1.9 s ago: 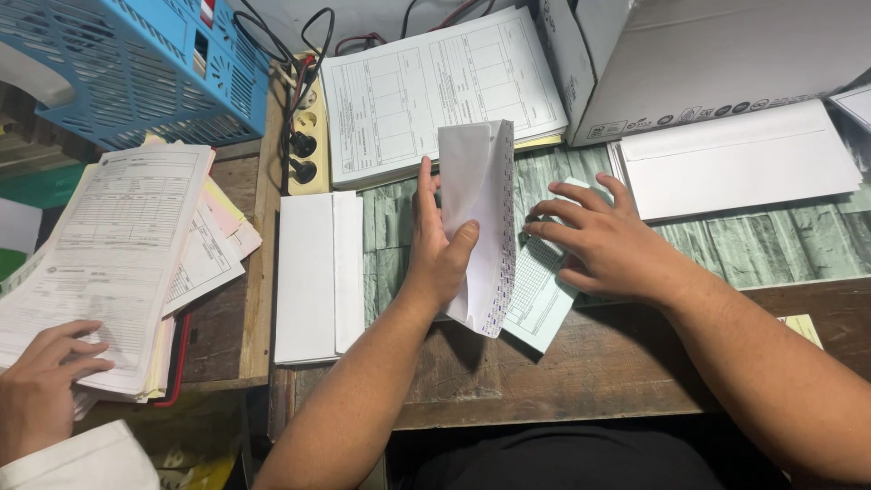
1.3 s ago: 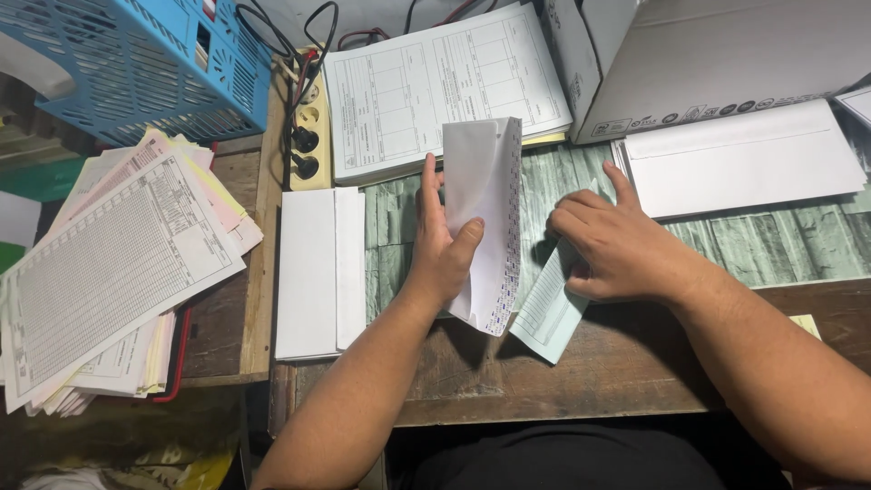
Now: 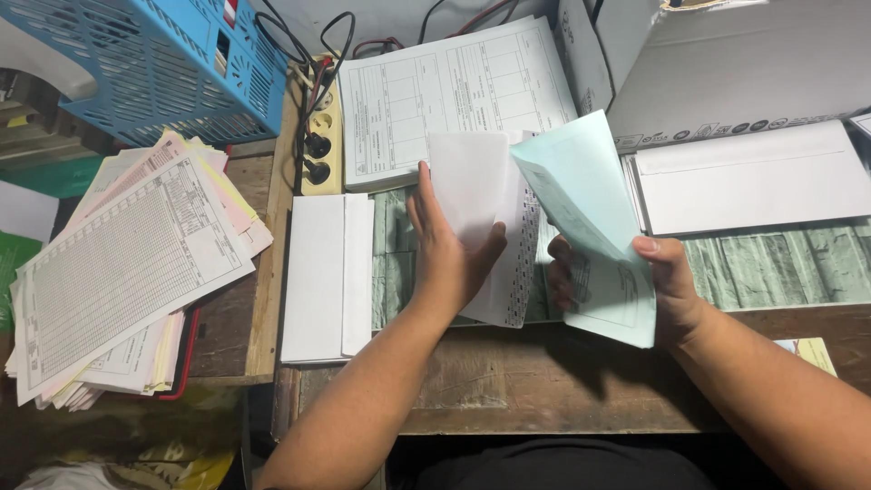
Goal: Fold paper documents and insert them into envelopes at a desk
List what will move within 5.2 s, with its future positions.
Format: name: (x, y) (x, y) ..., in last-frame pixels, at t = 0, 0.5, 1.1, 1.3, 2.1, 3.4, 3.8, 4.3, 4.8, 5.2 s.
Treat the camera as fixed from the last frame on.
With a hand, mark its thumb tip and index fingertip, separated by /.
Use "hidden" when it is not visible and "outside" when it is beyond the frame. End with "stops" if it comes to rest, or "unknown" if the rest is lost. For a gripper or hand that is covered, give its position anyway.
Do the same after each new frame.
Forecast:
white envelope: (483, 220) (495, 190) (503, 192) (505, 192) (469, 220) (490, 220) (486, 215) (521, 224) (536, 234) (529, 234)
folded pale green form: (592, 229) (490, 282) (490, 279) (493, 276) (549, 210) (562, 239) (558, 226) (560, 231) hidden hidden
left hand: (503, 234)/(419, 168) (500, 239)/(429, 172) (500, 240)/(450, 164) (501, 249)/(459, 168) (494, 229)/(420, 167) (520, 247)/(431, 160) (526, 251)/(421, 161) (483, 221)/(459, 171) (517, 245)/(489, 176) (511, 244)/(467, 173)
right hand: (637, 249)/(556, 237) (564, 274)/(561, 199) (482, 351)/(498, 254) (487, 341)/(498, 244) (566, 251)/(600, 170) (565, 255)/(560, 184) (571, 247)/(575, 194) (584, 241)/(606, 172) (575, 252)/(576, 199) (596, 220)/(615, 161)

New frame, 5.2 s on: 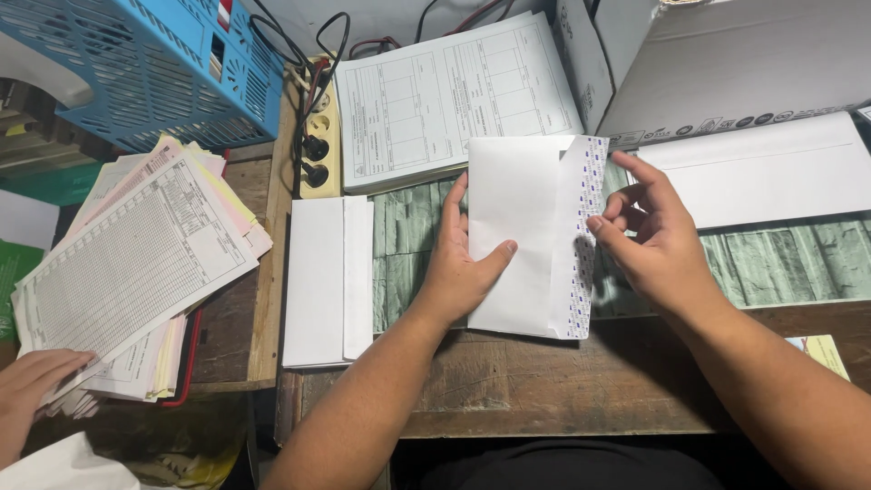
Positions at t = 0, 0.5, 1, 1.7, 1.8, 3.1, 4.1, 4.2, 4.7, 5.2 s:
white envelope: (528, 235) (511, 239) (438, 227) (332, 282) stops
white printed form: (456, 99) (456, 99) (456, 99) (456, 99) (456, 99) (454, 104) (435, 125) (433, 129) (495, 173) (499, 166)
left hand: (511, 246)/(466, 174) (528, 257)/(454, 171) (480, 279)/(417, 186) (390, 263)/(352, 209) (389, 261)/(354, 212) (449, 195)/(457, 162) (443, 172)/(451, 159) (453, 176)/(464, 169) (560, 247)/(564, 256) (449, 217)/(474, 202)
right hand: (597, 220)/(615, 159) (576, 253)/(527, 240) (572, 295)/(524, 227) (547, 305)/(516, 235) (549, 306)/(517, 237) (544, 302)/(519, 283) (554, 276)/(531, 263) (571, 261)/(555, 228) (580, 254)/(600, 251) (609, 225)/(615, 185)

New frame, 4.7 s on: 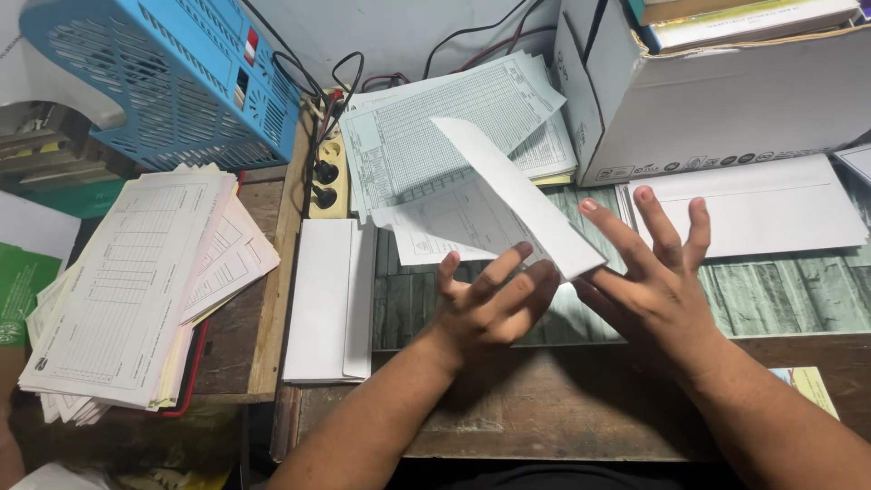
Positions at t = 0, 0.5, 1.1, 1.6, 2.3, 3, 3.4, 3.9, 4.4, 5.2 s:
white printed form: (490, 204) (494, 197) (492, 162) (420, 180) (534, 227) (532, 280) (533, 288) (522, 297) (493, 302) (492, 305)
left hand: (549, 274)/(553, 283) (448, 242)/(471, 230) (424, 232)/(424, 194) (422, 227)/(391, 193) (559, 313)/(536, 333) (516, 340)/(522, 273) (527, 351)/(534, 267) (537, 357)/(536, 264) (524, 335)/(513, 246) (516, 337)/(502, 250)
right hand: (570, 281)/(588, 279) (596, 255)/(601, 218) (580, 271)/(608, 189) (549, 299)/(546, 220) (642, 253)/(624, 220) (619, 240)/(639, 189) (608, 251)/(626, 216) (623, 235)/(647, 204) (563, 324)/(541, 284) (548, 332)/(532, 298)

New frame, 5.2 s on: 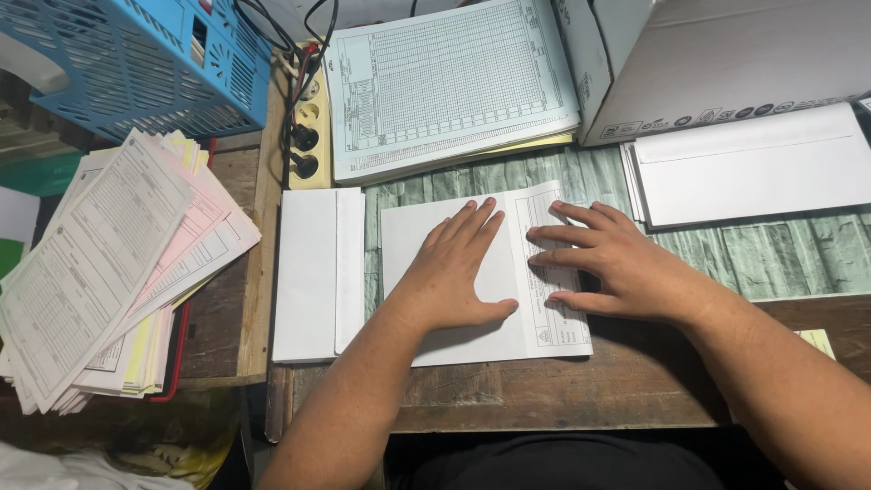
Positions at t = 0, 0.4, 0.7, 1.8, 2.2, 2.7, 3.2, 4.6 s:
right hand: (549, 303)/(531, 268) (543, 303)/(527, 268) (542, 306)/(527, 268) (544, 297)/(535, 227) (543, 297)/(542, 219) (549, 352)/(553, 258) (562, 378)/(558, 281) (529, 283)/(555, 188)

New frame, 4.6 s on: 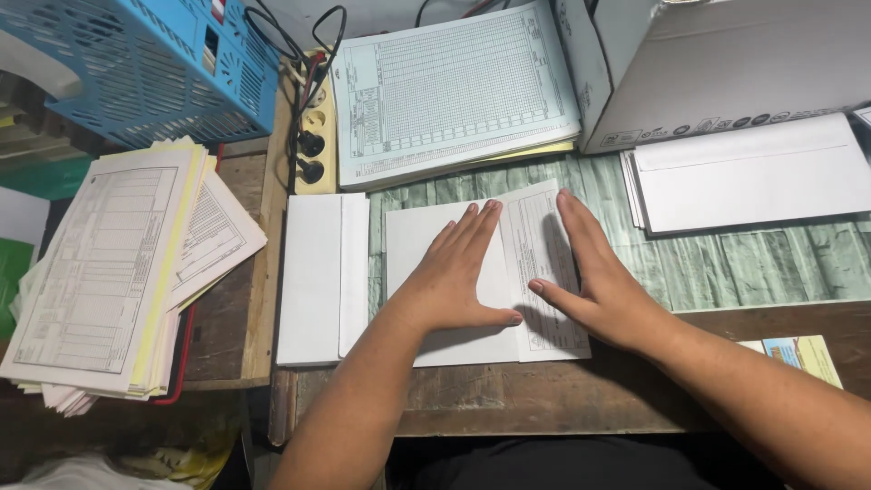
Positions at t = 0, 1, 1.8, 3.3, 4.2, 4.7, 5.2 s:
white printed form: (490, 279) (539, 243) (523, 275) (504, 282) stops
left hand: (521, 324)/(498, 211) (488, 260)/(480, 223) (508, 314)/(536, 265) (508, 304)/(510, 234) (504, 309)/(500, 239) (502, 318)/(498, 241) (503, 332)/(495, 240)
right hand: (532, 287)/(558, 194) (595, 294)/(593, 263) (566, 288)/(557, 264) (554, 299)/(549, 252) (551, 307)/(548, 254) (553, 309)/(550, 256) (554, 313)/(551, 256)

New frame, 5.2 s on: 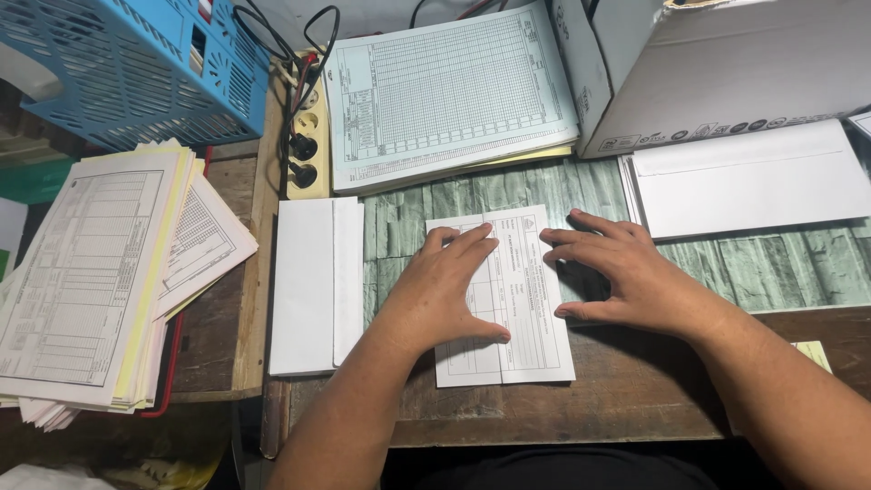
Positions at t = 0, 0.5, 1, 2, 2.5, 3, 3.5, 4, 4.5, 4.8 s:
white printed form: (498, 295) (497, 296) (496, 297) (496, 300) (495, 293) (602, 243) (507, 280) (528, 275) stops
left hand: (502, 341)/(493, 246) (507, 370)/(490, 247) (509, 379)/(488, 246) (511, 384)/(500, 231) (508, 380)/(502, 223) (456, 231)/(473, 217) (469, 255)/(414, 171) (505, 262)/(514, 246) (533, 292)/(530, 237) (542, 293)/(530, 231)
right hand: (553, 321)/(549, 262) (546, 325)/(543, 254) (543, 342)/(538, 252) (540, 296)/(542, 220) (550, 285)/(608, 178) (620, 246)/(630, 226) (569, 287)/(548, 266) (566, 287)/(547, 258) (568, 286)/(556, 258) (566, 288)/(565, 244)

